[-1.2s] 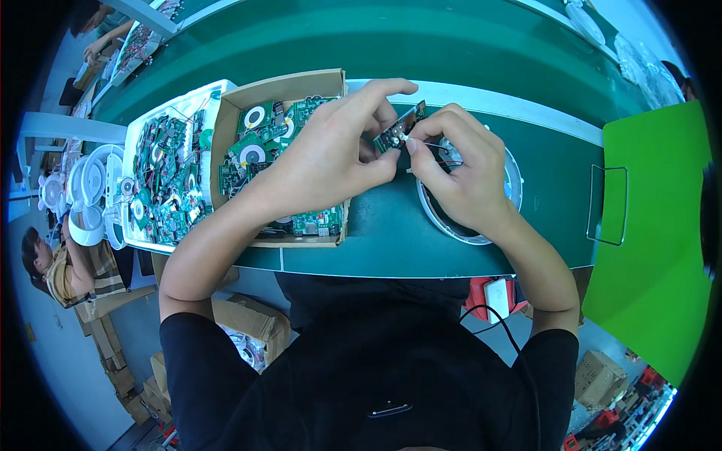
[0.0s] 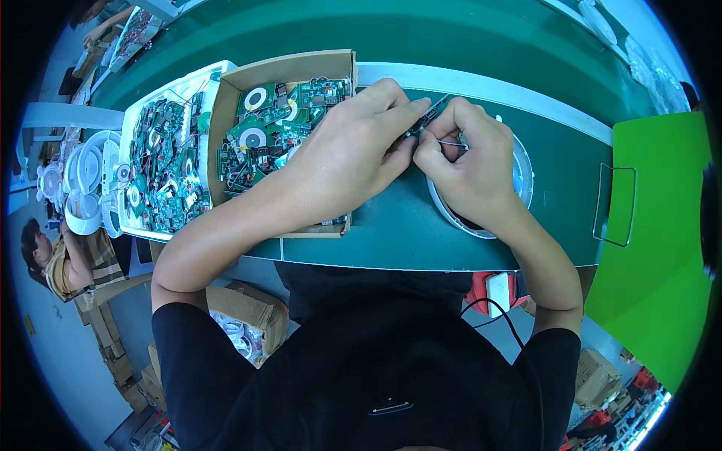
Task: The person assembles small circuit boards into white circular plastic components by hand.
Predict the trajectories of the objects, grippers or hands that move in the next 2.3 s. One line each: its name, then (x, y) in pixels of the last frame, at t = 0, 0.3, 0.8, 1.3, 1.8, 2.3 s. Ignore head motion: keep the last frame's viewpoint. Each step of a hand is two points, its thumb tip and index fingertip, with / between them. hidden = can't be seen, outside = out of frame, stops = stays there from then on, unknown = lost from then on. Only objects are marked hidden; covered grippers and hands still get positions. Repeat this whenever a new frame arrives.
small green circuit board: (424, 118) (423, 118) (419, 111) (414, 117) (412, 126) (410, 99)
thin wire lead with white connector: (447, 142) (448, 141) (447, 133) (431, 133) (427, 140) (430, 119)
left hand: (403, 141)/(432, 104) (404, 140)/(432, 105) (401, 133)/(425, 103) (407, 129)/(426, 106) (407, 139)/(424, 115) (400, 110)/(419, 88)
right hand: (424, 141)/(440, 141) (423, 139)/(441, 139) (422, 126)/(434, 126) (440, 119)/(443, 101) (427, 133)/(436, 117) (446, 176)/(441, 164)

